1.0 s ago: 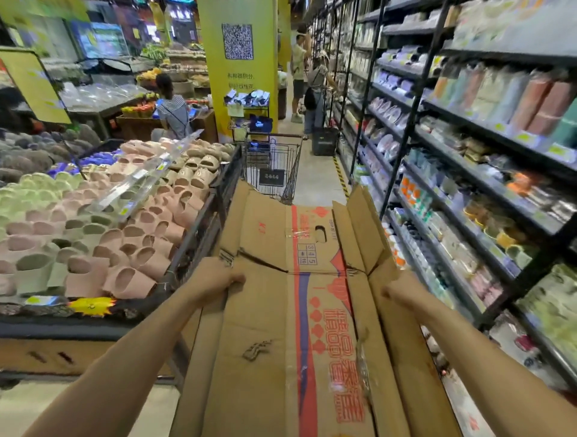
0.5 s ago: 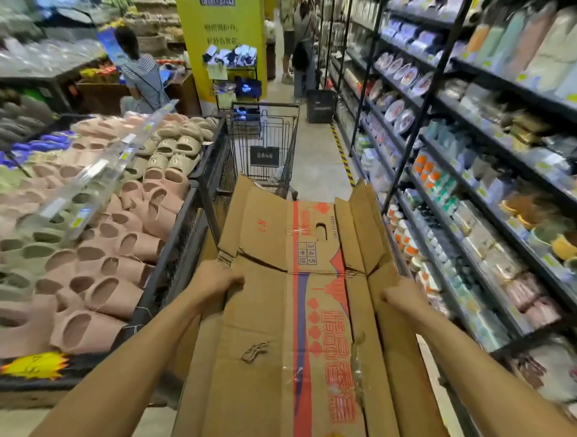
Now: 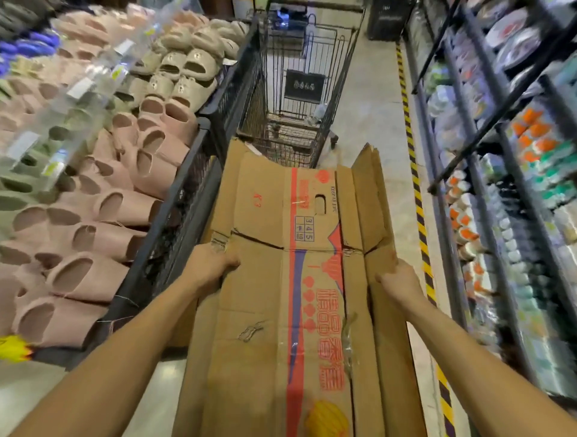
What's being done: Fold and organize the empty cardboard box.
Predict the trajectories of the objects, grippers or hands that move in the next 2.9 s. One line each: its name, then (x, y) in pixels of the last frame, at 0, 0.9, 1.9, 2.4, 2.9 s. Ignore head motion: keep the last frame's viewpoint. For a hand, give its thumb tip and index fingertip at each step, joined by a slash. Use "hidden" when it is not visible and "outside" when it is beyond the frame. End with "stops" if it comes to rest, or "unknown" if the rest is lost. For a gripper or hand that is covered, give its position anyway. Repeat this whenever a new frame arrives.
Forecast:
flattened brown cardboard box with red print: (298, 287) (275, 281) (302, 274) (310, 274) (272, 282)
left hand: (238, 265)/(231, 268) (247, 272)/(245, 269) (273, 268)/(270, 267) (281, 265)/(277, 263) (245, 275)/(241, 271)
right hand: (376, 269)/(377, 266) (315, 286)/(318, 280) (338, 274)/(342, 271) (346, 278)/(351, 274) (306, 285)/(308, 280)

